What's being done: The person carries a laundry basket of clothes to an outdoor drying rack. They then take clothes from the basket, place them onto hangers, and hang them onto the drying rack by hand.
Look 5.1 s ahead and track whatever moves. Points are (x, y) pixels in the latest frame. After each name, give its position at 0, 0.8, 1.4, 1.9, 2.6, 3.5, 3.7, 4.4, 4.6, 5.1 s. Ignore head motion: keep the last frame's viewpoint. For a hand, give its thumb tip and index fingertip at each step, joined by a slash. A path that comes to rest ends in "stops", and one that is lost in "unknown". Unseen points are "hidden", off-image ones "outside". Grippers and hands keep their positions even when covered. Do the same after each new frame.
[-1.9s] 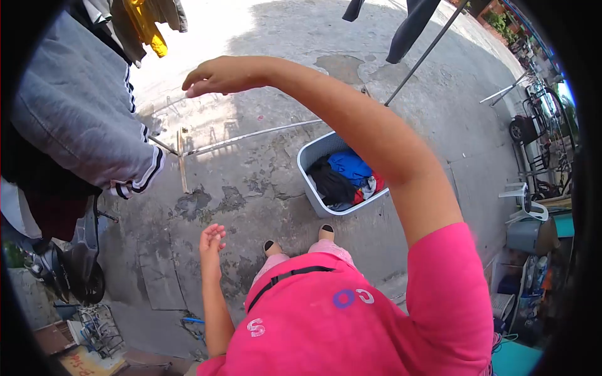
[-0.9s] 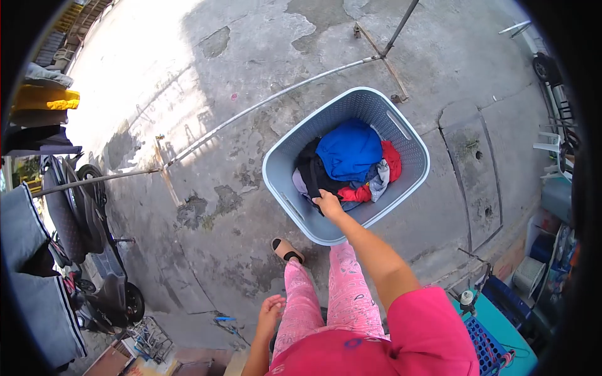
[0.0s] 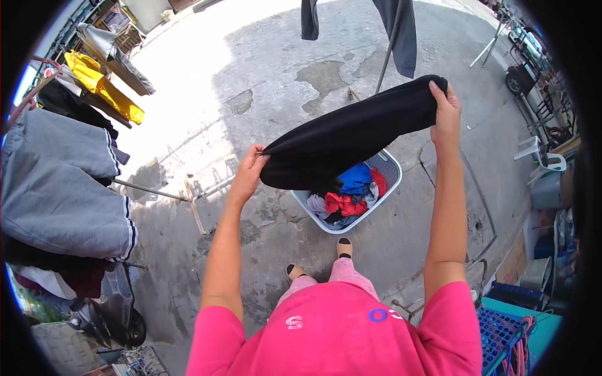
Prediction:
black T-shirt: (343, 136) (254, 188) (291, 219) (324, 196) (250, 239) (249, 255) (253, 236) (219, 274) (190, 273) (211, 249)
pink plastic hanger: hidden hidden hidden hidden hidden (71, 33) (71, 33) (71, 33) (79, 27) (120, 63)
left hand: (266, 155)/(267, 151) (222, 56)/(228, 50) (269, 225)/(260, 198) (277, 220)/(270, 204) (258, 208)/(256, 201) (220, 228)/(214, 219) (226, 232)/(217, 217) (186, 258)/(184, 247) (179, 254)/(178, 246) (169, 228)/(172, 207)
right hand: (432, 84)/(429, 79) (273, 261)/(273, 243) (276, 186)/(267, 197) (338, 160)/(326, 164) (260, 193)/(260, 190) (197, 248)/(206, 242) (231, 201)/(240, 195) (58, 44)/(90, 34) unknown

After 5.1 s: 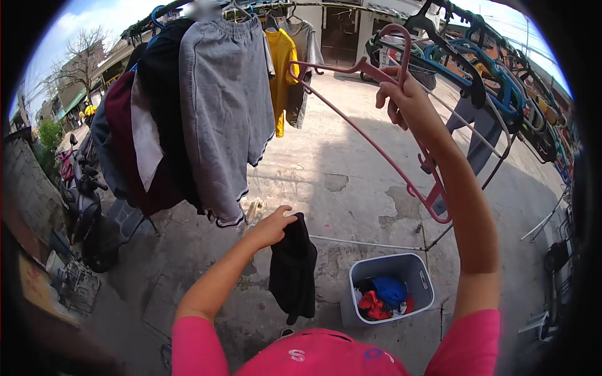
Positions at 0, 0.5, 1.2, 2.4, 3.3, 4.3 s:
black T-shirt: (293, 268) (328, 232) (367, 275) (367, 265) (406, 266) (360, 240)
pink plastic hanger: (381, 118) (381, 266) (416, 246) (362, 225) (410, 220) (370, 179)
left hand: (280, 230)/(296, 219) (320, 216)/(335, 206) (359, 227)/(367, 221) (289, 221)/(288, 213) (371, 218)/(370, 210) (289, 179)/(289, 173)
right hand: (385, 82)/(379, 76) (392, 271)/(390, 262) (417, 248)/(419, 240) (402, 279)/(408, 274) (446, 263)/(440, 255) (424, 221)/(420, 208)

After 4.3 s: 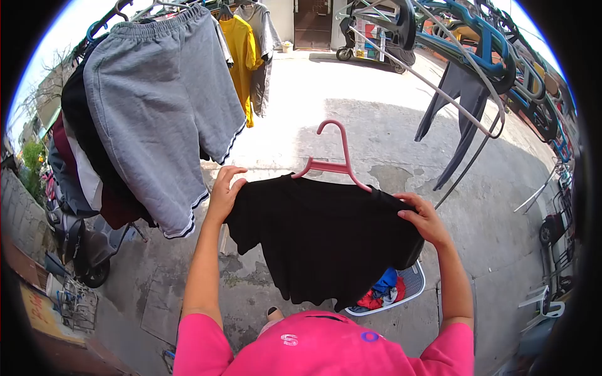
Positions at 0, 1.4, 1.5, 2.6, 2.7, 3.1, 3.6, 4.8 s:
black T-shirt: (325, 240) (269, 68) stops
pink plastic hanger: (334, 167) outside stops
blue shorts: (386, 280) (386, 280) (386, 280) (386, 280) (377, 274) (386, 253) (363, 240) (290, 232)
left hand: (244, 178)/(243, 171) (220, 240)/(218, 239) (221, 252)/(219, 251) (260, 328)/(259, 328) (264, 334)/(263, 334) (323, 276)/(325, 271) (365, 228)/(368, 195) (242, 206)/(245, 196)
right hand: (401, 213)/(395, 197) (294, 11)/(298, 12) (305, 22)/(309, 23) (365, 288)/(363, 284) (365, 289)/(362, 286) (396, 245)/(394, 236) (367, 215)/(367, 211) (341, 204)/(333, 202)

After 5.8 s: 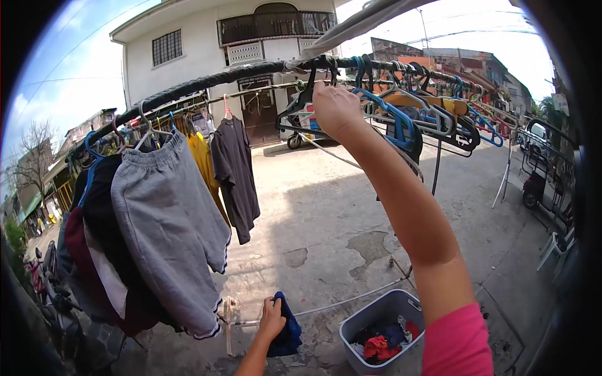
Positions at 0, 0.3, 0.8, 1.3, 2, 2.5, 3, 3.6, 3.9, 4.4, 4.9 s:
blue shorts: (285, 331) (290, 317) (308, 302) (307, 291) (293, 280) (206, 221) (227, 235) stops
black plastic hanger: (305, 102) (308, 86) (363, 248) (317, 260) (255, 215) (184, 107) hidden hidden hidden hidden hidden
navy printed tank top: (390, 335) (390, 335) (390, 335) (390, 335) (390, 335) (390, 335) (390, 335) (390, 335) (388, 324) (391, 282) (380, 269)
left hand: (281, 315)/(279, 300) (273, 306)/(281, 295) (300, 269)/(304, 254) (249, 260)/(256, 250) (245, 293)/(243, 285) (248, 329)/(246, 320) (274, 352)/(275, 348) outside outside (339, 292)/(328, 285) (356, 299)/(348, 287)
right hand: (324, 100)/(324, 87) (326, 94)/(329, 84) (351, 270)/(351, 266) (344, 271)/(347, 267) (266, 228)/(256, 215) (176, 124)/(177, 108) (290, 196)/(285, 186) (389, 340)/(395, 346) (395, 334)/(396, 334) (415, 268)/(411, 268) (412, 239)/(405, 234)

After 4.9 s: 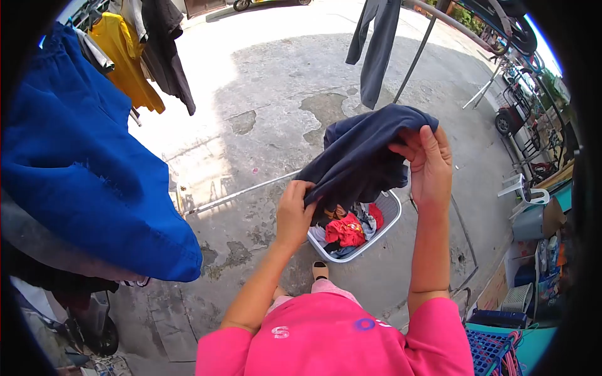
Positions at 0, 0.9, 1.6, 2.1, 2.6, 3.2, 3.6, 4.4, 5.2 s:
navy printed tank top: (362, 160) (319, 179) (318, 163) (319, 190) (318, 192) (282, 204) (257, 209) (244, 204) (272, 204)
blue plastic hanger: hidden hidden hidden hidden outside outside outside (533, 91) (297, 199)
left hand: (320, 197)/(307, 178) (300, 182)/(298, 181) (281, 135)/(290, 127) (295, 171)/(295, 160) (256, 179)/(252, 180) (228, 174)/(232, 163) (227, 173)/(230, 163) (216, 181)/(227, 165) (253, 184)/(271, 168)
right hand: (427, 128)/(415, 115) (346, 131)/(339, 124) (340, 101)/(344, 89) (332, 136)/(331, 137) (354, 143)/(354, 144) (504, 68)/(505, 63) unknown

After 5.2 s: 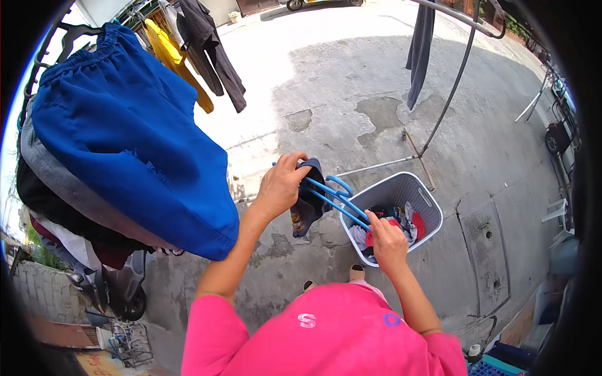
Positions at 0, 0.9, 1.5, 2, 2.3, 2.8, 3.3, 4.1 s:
navy printed tank top: (307, 199) (311, 216) (315, 211) (316, 208) (317, 196) (290, 94) (214, 10) (227, 38)
blue plastic hanger: (334, 197) (361, 176) (315, 180) (308, 172) (311, 139) (269, 16) outside hidden
left hand: (289, 178)/(307, 165) (287, 189)/(290, 173) (257, 200)/(257, 190) (250, 181)/(251, 177) (224, 178)/(207, 158) (192, 219)/(185, 203) (216, 198)/(209, 192) (236, 264)/(234, 262)
right hand: (374, 228)/(371, 212) (365, 203)/(365, 197) (372, 174)/(364, 164) (368, 190)/(366, 180) (371, 156)/(371, 150) (288, 11)/(297, 8) outside outside

